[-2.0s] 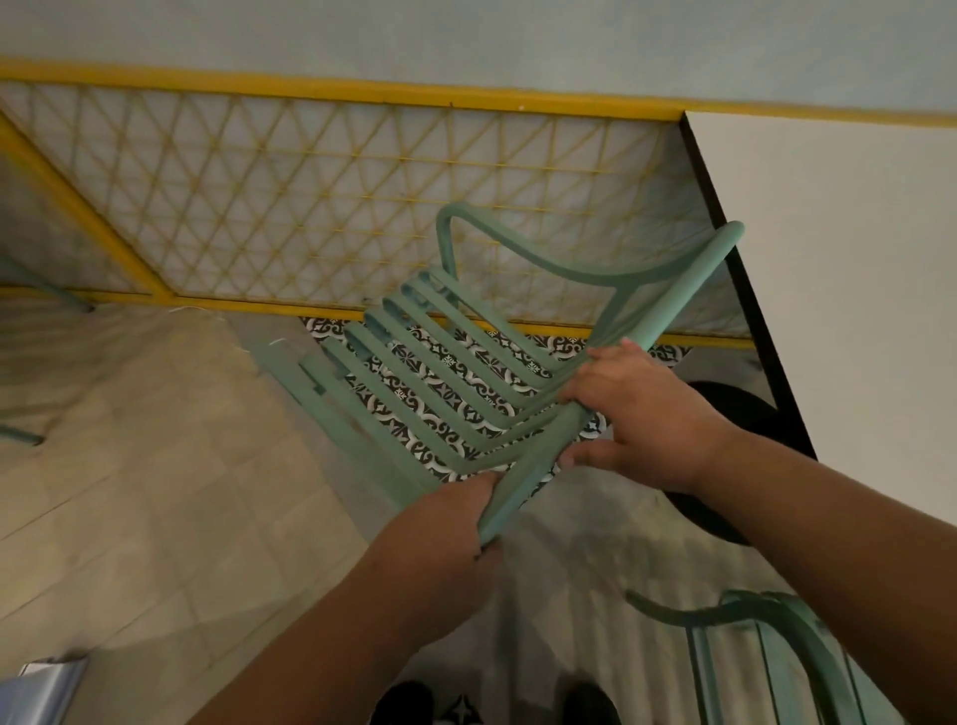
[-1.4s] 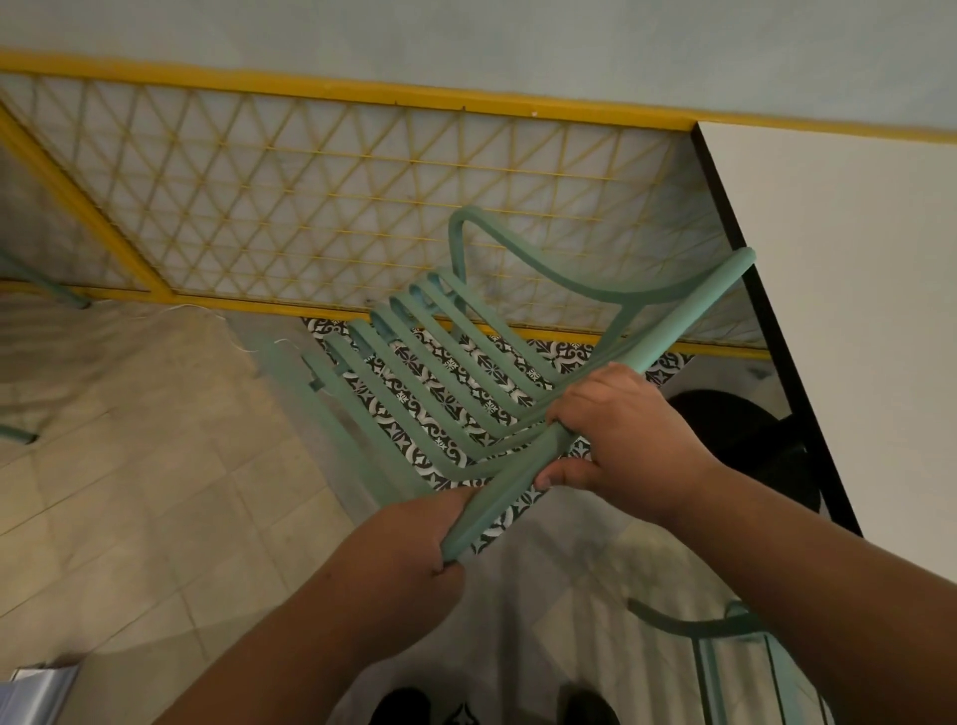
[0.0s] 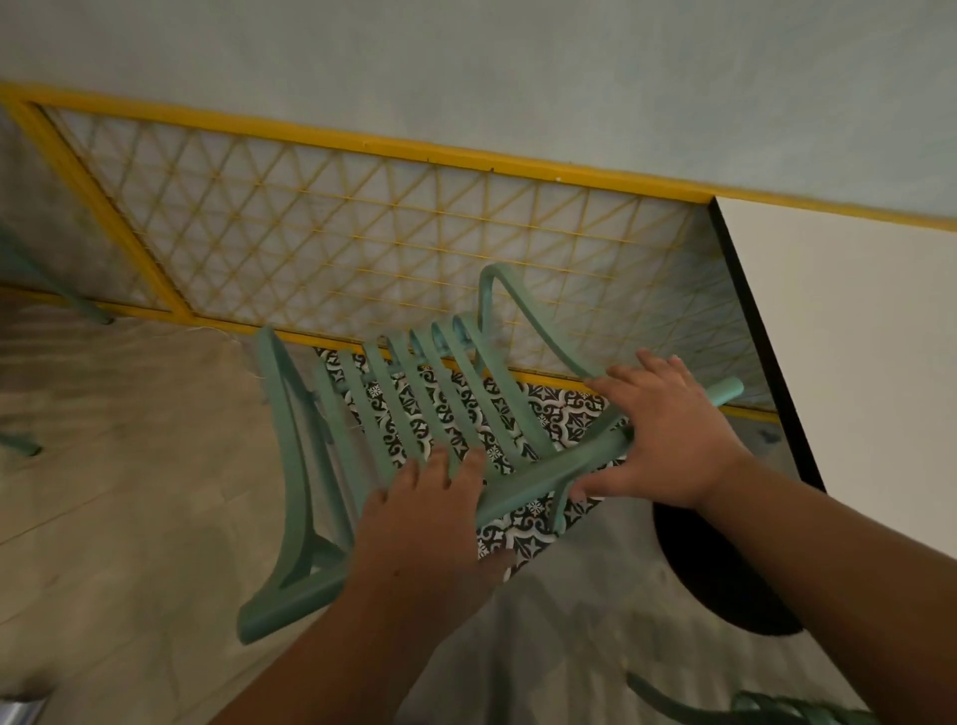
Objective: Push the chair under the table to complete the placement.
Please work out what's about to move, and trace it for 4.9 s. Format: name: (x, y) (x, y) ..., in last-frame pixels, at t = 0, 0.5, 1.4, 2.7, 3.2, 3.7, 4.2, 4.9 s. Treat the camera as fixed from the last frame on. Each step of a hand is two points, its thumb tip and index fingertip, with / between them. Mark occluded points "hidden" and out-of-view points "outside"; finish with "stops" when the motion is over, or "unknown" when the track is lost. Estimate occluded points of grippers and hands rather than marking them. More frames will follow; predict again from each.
green slatted armchair: (441, 426) (461, 430) (450, 438) (449, 439) (463, 453) (468, 461) (458, 457) (451, 455)
left hand: (518, 532)/(481, 431) (503, 522)/(472, 522) (422, 522)/(380, 527) (565, 544)/(519, 518) (537, 560)/(474, 539) (471, 510)/(405, 532) (406, 496)/(353, 494) (394, 428)/(323, 358)
right hand: (568, 492)/(581, 375) (577, 480)/(612, 445) (513, 542)/(598, 525) (603, 536)/(657, 542) (577, 568)/(638, 583) (512, 604)/(582, 637) (453, 596)/(518, 638) (520, 531)/(529, 478)

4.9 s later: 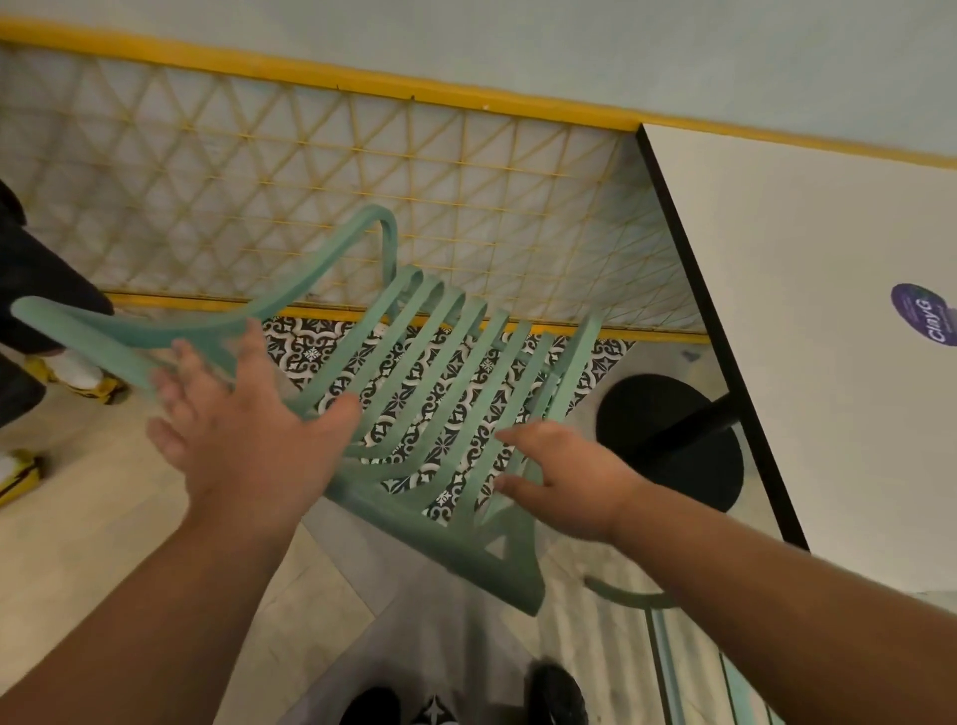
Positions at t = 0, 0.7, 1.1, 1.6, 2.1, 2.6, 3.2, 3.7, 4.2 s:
green slatted armchair: (411, 411) (426, 419) (421, 430) (428, 420) (437, 413) (420, 412) (424, 383) (415, 362) (416, 354)
left hand: (348, 392)/(254, 324) (373, 417)/(346, 354) (343, 427)/(336, 359) (343, 388)/(364, 334) (350, 341)/(325, 285) (318, 375)/(277, 322) (287, 308)/(250, 250) (275, 256)/(254, 205) (354, 288)/(350, 247)
right hand: (491, 476)/(492, 424) (533, 505)/(518, 492) (509, 543)/(503, 527) (491, 554)/(485, 544) (472, 544)/(475, 507) (399, 566)/(409, 531) (323, 496)/(357, 492) (281, 429)/(334, 457) (424, 422)/(448, 386)

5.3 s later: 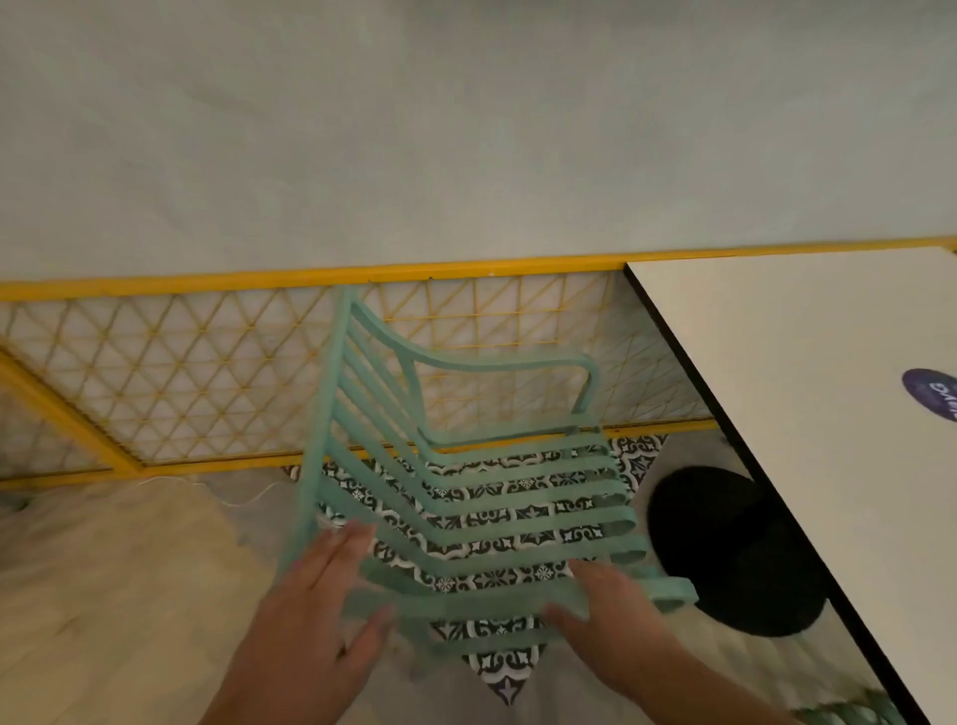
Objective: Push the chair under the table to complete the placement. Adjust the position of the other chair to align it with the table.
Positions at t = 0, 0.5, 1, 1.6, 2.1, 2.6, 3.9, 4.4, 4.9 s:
green slatted armchair: (464, 501) (464, 501) (464, 501) (464, 501) (464, 501) (467, 489) (519, 478) (556, 472) (590, 465)
left hand: (396, 611)/(378, 520) (360, 386)/(361, 303) (349, 335)/(376, 276) (322, 334)/(370, 291) (332, 327)/(389, 310) (321, 354)/(342, 346) (400, 349)/(408, 337) (451, 347)/(451, 336) (487, 342)/(484, 330)
right hand: (543, 602)/(562, 565) (510, 421)/(562, 361) (472, 399)/(550, 374) (351, 437)/(464, 438) (316, 406)/(392, 441) (291, 399)/(360, 468) (391, 412)/(404, 480) (444, 403)/(459, 474) (500, 411)/(507, 468)

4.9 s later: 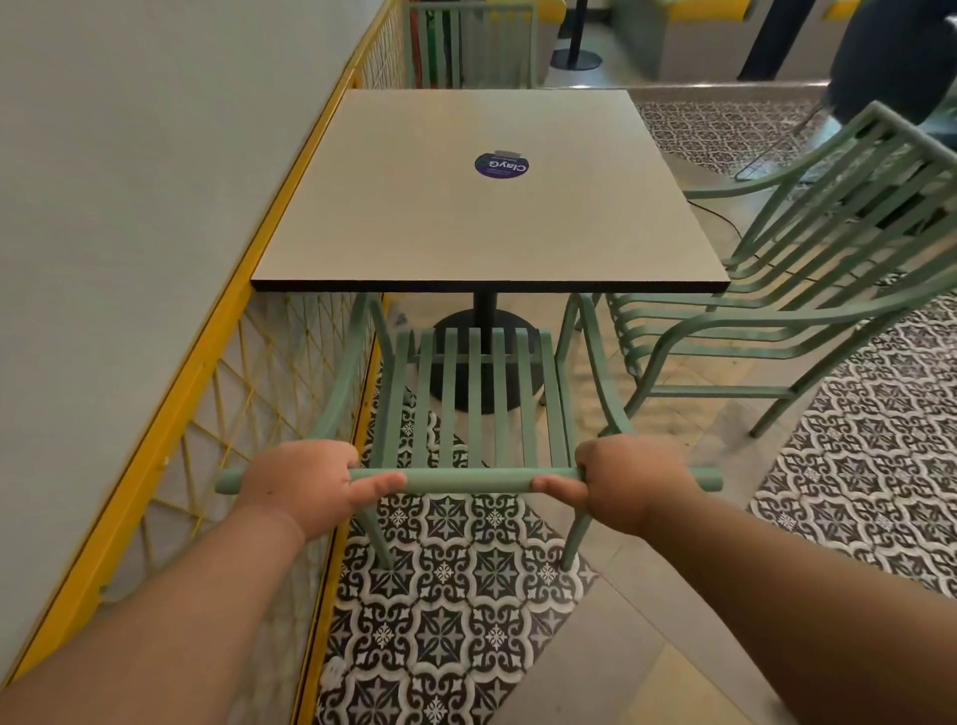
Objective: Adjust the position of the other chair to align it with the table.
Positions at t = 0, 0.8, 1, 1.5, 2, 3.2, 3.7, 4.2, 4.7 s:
green slatted armchair: (471, 426) (469, 412) (916, 148) stops
green slatted armchair: (763, 299) (763, 299) (763, 299) (763, 299) (763, 299) (763, 299) (763, 299) (763, 299) (768, 272)
left hand: (406, 475)/(342, 486) (414, 445)/(369, 401) (504, 399)/(449, 294) outside/(888, 297) outside outside outside/(932, 87) outside outside/(933, 211)
right hand: (530, 478)/(591, 488) (525, 459)/(568, 431) (618, 435)/(667, 332) outside outside outside outside outside/(903, 107) (934, 120)/(894, 141)

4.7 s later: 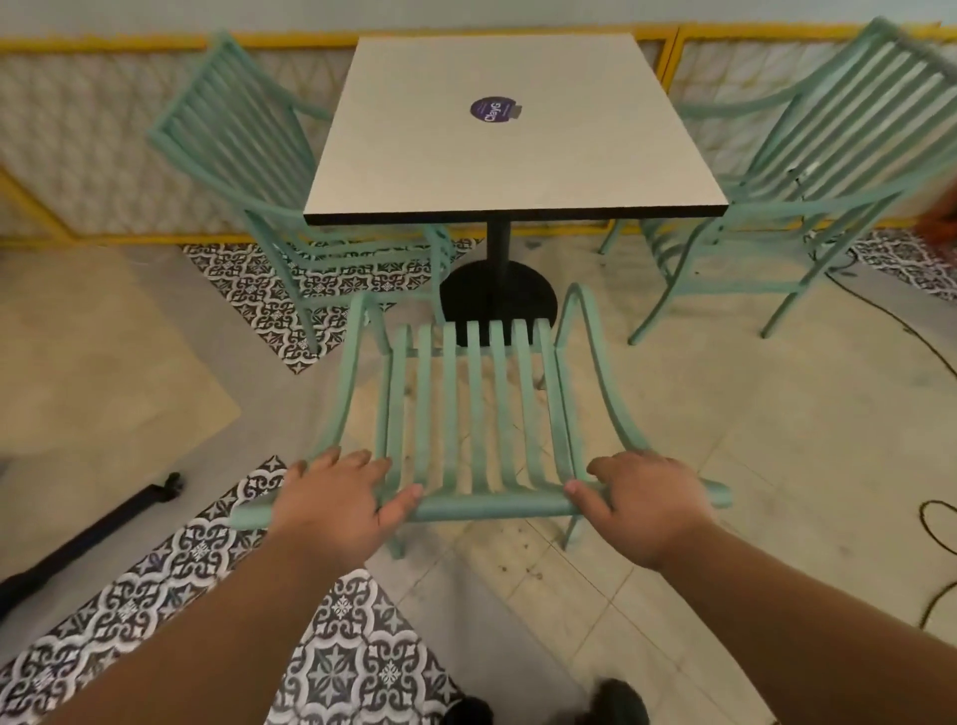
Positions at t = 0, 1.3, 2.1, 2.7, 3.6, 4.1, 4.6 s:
green slatted armchair: (478, 433) (510, 372) (506, 336) (525, 348) stops
left hand: (419, 486)/(390, 459) (503, 375)/(440, 405) (494, 313)/(438, 347) (498, 277)/(453, 237) (653, 149)/(612, 3) outside outside
right hand: (564, 478)/(600, 497) (620, 361)/(657, 396) (605, 303)/(637, 337) (622, 290)/(642, 285) outside outside outside

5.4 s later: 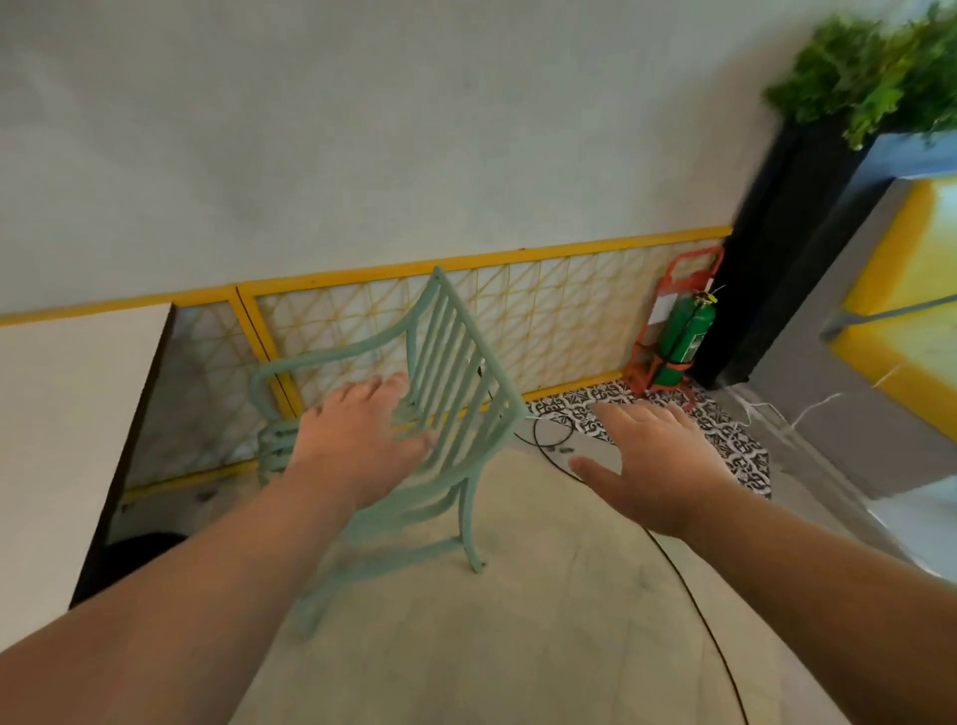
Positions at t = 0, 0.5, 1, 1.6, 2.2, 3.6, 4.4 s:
green slatted armchair: (411, 426) (411, 426) (411, 426) (411, 426) (396, 437) (275, 434) (270, 436)
left hand: (431, 424)/(403, 364) (424, 319)/(388, 289) (442, 297)/(396, 285) (464, 336)/(414, 341) (488, 360)/(488, 376) (355, 366)/(351, 377) (355, 349)/(344, 373)
right hand: (570, 451)/(591, 394) (513, 318)/(517, 292) (500, 271)/(482, 266) (455, 309)/(435, 304) (455, 318)/(459, 307) (331, 322)/(347, 314) (320, 316)/(333, 318)

